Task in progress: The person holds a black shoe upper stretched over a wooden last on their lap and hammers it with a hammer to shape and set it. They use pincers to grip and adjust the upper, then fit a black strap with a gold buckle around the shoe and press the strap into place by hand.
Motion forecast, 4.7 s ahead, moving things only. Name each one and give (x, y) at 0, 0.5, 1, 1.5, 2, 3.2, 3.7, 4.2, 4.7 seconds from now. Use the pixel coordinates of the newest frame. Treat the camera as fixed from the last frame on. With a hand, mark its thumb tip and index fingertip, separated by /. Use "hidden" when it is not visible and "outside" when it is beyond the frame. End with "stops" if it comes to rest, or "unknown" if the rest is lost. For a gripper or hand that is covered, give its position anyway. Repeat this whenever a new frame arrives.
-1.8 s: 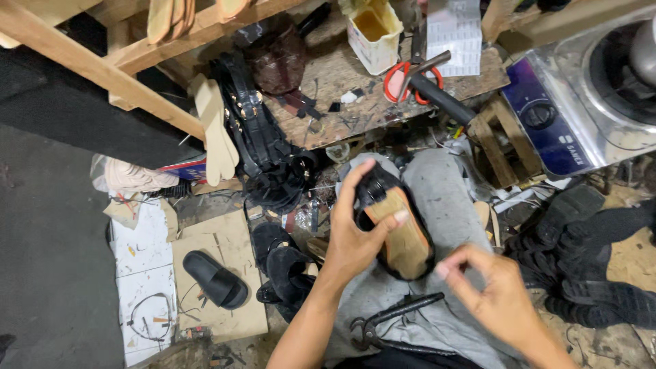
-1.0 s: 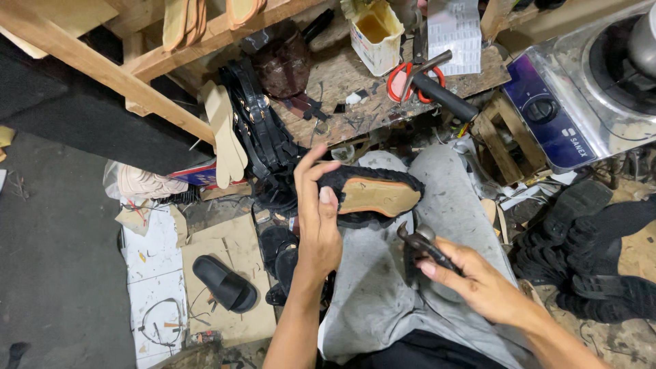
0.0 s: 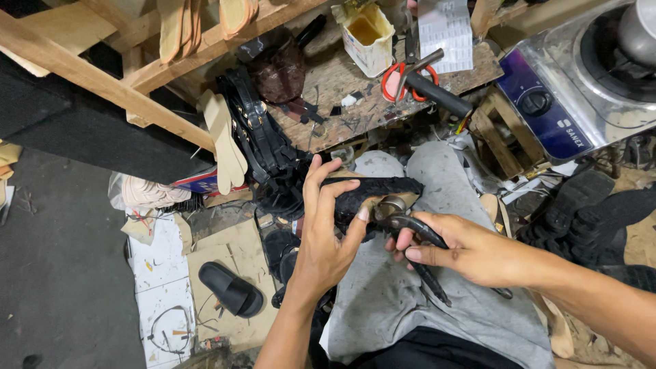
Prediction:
black shoe upper on wooden last: (369, 197) (372, 195) (370, 190) (398, 195) (420, 200) (404, 201) (406, 201) stops
black-handled metal pincers: (415, 234) (422, 230) (423, 229) (493, 219) (519, 243) (399, 254) (394, 251) (403, 249) (402, 259)
left hand: (363, 211)/(355, 185) (368, 209)/(356, 186) (358, 197)/(348, 175) (436, 186)/(435, 153) (392, 242)/(396, 185) (375, 252)/(377, 212) (371, 254)/(375, 211) (371, 240)/(373, 207) (376, 257)/(378, 221)
right hand: (407, 255)/(407, 255) (409, 250)/(417, 252) (415, 245)/(413, 252) (488, 223)/(480, 219) (497, 243)/(497, 243) (408, 279)/(412, 264) (418, 271)/(416, 262) (421, 275)/(416, 264) (422, 283)/(419, 272)

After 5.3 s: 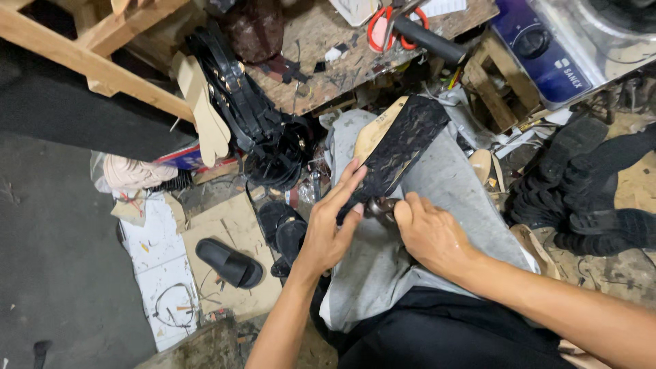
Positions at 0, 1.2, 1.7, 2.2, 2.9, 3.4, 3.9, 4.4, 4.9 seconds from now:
black shoe upper on wooden last: (397, 152) (403, 148) (404, 144) (407, 142) (409, 138) (411, 135) (414, 132) (418, 127) (427, 124)
black-handled metal pincers: (387, 207) (395, 201) (396, 193) (404, 186) (415, 171) (427, 161) (434, 155) (443, 141) (454, 138)
left hand: (360, 205)/(363, 167) (370, 191)/(369, 155) (374, 188)/(372, 151) (380, 182)/(380, 145) (391, 171)/(390, 131) (402, 158)/(398, 119) (407, 151)/(403, 110) (414, 143)/(410, 101) (425, 136)/(422, 95)
right hand: (408, 222)/(408, 212) (410, 218)/(411, 212) (417, 217)/(415, 204) (424, 208)/(421, 193) (448, 204)/(438, 183) (449, 187)/(447, 174) (458, 179)/(458, 168) (467, 171)/(467, 158) (459, 166)/(466, 153)

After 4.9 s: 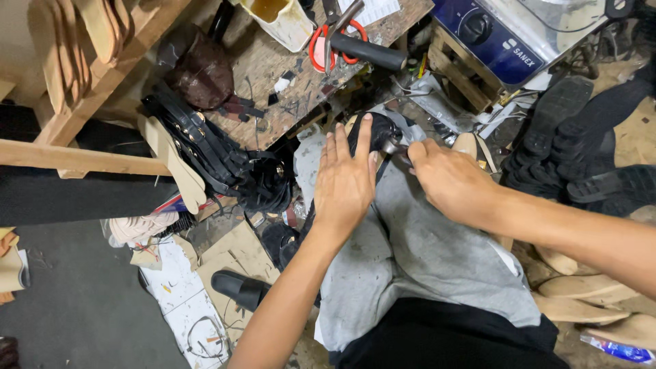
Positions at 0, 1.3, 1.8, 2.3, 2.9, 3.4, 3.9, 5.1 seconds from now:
black shoe upper on wooden last: (374, 141) (384, 166) (362, 175) (394, 187) (383, 206) (393, 212) (397, 218) (359, 162)
black-handled metal pincers: (400, 153) (418, 163) (415, 225) (412, 294) stops
left hand: (375, 154)/(362, 114) (390, 144)/(397, 109) (384, 157)/(375, 99) (383, 154)/(344, 108) (313, 162)/(330, 123) (332, 158)/(346, 131) (337, 156)/(355, 139) (318, 170)/(288, 141)
right hand: (417, 175)/(420, 161) (435, 188)/(435, 175) (428, 310)/(415, 282) (407, 241)/(418, 189) (403, 259)/(409, 204) (406, 261)/(413, 209) (413, 267)/(419, 211) (406, 177)/(405, 115)

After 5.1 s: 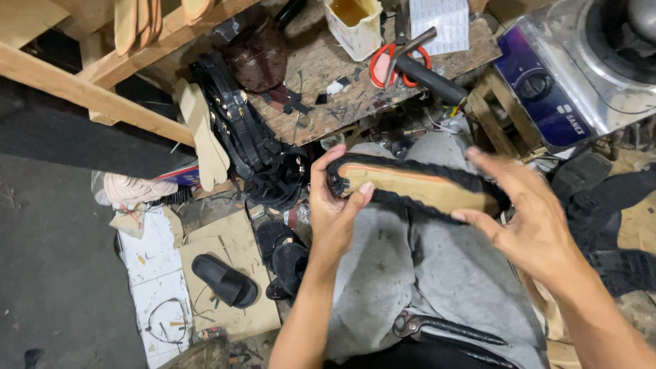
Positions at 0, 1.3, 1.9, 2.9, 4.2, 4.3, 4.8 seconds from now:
black shoe upper on wooden last: (415, 189) (436, 253) (384, 219) (413, 171) (420, 209) (420, 211) (415, 221)
black-handled metal pincers: (441, 332) (441, 332) (441, 332) (450, 271) (462, 200) (465, 200) (475, 204)
left hand: (370, 186)/(344, 150) (436, 291)/(389, 254) (403, 246)/(309, 177) (422, 188)/(420, 128) (439, 185)/(456, 150) (439, 187)/(456, 152) (445, 185)/(466, 154)
right hand: (460, 216)/(477, 157) (443, 278)/(456, 235) (443, 278)/(449, 266) (439, 290)/(441, 277) (487, 235)/(484, 212) (475, 232)/(483, 216) (467, 222)/(480, 223)

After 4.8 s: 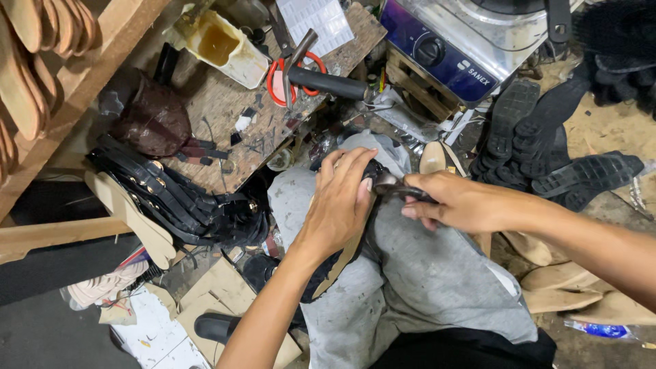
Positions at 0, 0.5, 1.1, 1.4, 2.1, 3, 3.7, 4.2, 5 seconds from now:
black shoe upper on wooden last: (351, 234) (341, 234) (339, 229) (335, 240) (338, 240) (341, 241) (340, 241) (347, 228) (348, 221)
black-handled metal pincers: (405, 191) (401, 189) (423, 299) stops
hammer with black grip: (321, 82) (321, 82) (319, 79) (319, 71) (425, 203) (469, 248) (462, 201) (449, 209) (402, 272)
left hand: (367, 186)/(373, 151) (371, 176)/(375, 153) (375, 199)/(357, 147) (361, 225)/(336, 161) (362, 218)/(338, 158) (361, 218)/(332, 163) (360, 224)/(333, 167) (354, 276)/(321, 231) (351, 273)/(301, 225)
right hand: (403, 212)/(417, 206) (400, 205)/(412, 198) (347, 86)/(347, 71) (330, 89)/(330, 64) (412, 226)/(418, 212) (426, 256)/(432, 232) (416, 214)/(427, 205) (422, 226)/(426, 203) (415, 277)/(412, 251)

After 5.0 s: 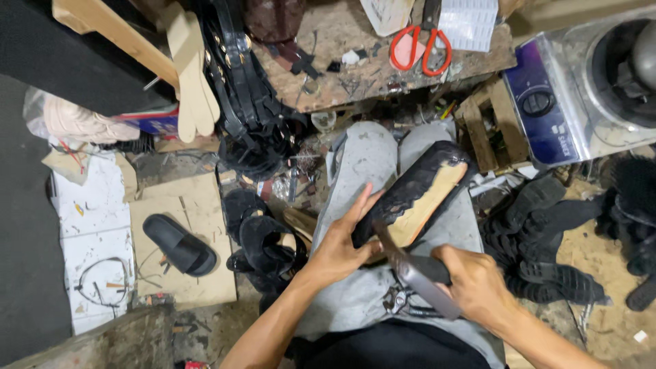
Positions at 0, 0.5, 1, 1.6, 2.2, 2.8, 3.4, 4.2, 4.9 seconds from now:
black shoe upper on wooden last: (412, 201) (425, 202) (442, 191) (397, 138) (393, 154) (415, 167) (395, 161) (382, 169) (373, 172)
black-handled metal pincers: (412, 304) (412, 304) hidden hidden (447, 249) (452, 210) (407, 183) (385, 202) (381, 234)
hammer with black grip: (422, 272) (518, 207) (438, 61) (456, 58) stops
left hand: (384, 247)/(368, 180) (403, 249)/(407, 196) (456, 212)/(458, 160) (403, 130)/(372, 63) (380, 157)/(381, 118) (404, 181)/(418, 139) (375, 177)/(388, 134) (354, 190)/(369, 149) (342, 200)/(357, 157)
right hand: (428, 282)/(441, 258) (481, 209)/(487, 201) (439, 80)/(452, 57) (413, 285)/(402, 274) (432, 235)/(422, 234) (451, 246)/(430, 214) (430, 214)/(435, 197) (393, 226)/(398, 211) (365, 255)/(363, 252)

